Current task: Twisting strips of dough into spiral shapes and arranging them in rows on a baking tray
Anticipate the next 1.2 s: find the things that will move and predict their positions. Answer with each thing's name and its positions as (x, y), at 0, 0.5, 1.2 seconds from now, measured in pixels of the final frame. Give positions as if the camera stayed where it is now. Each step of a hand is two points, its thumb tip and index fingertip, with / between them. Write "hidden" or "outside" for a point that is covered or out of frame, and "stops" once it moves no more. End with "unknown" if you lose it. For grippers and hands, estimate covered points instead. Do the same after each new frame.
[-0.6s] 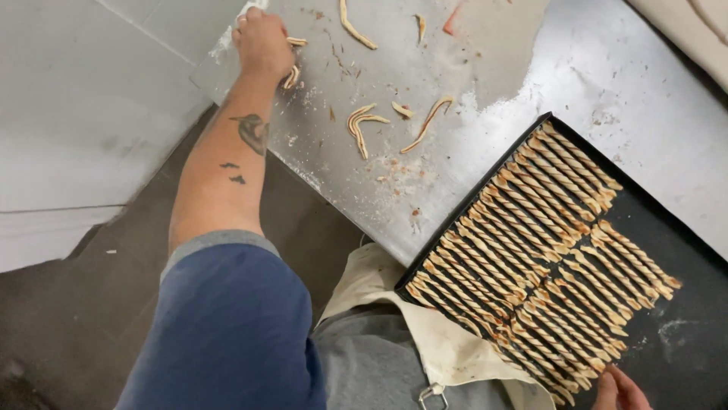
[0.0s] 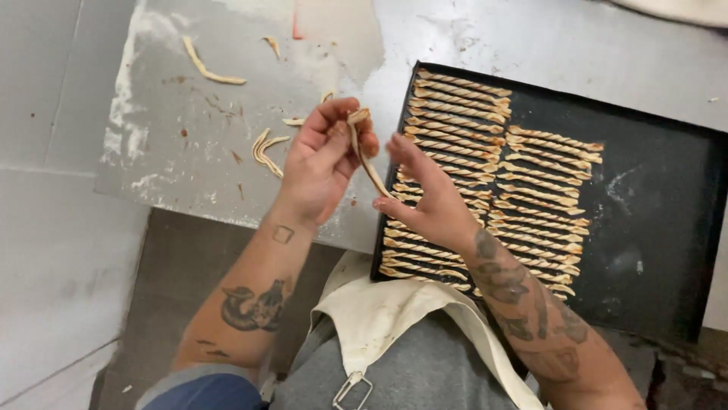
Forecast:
filled dough strip: (364, 157) (481, 229) (565, 236)
left hand: (346, 125)/(352, 104) (456, 225)/(471, 227) (519, 252)/(520, 233)
right hand: (372, 206)/(395, 134) (528, 214)/(521, 199) (585, 234)/(577, 224)

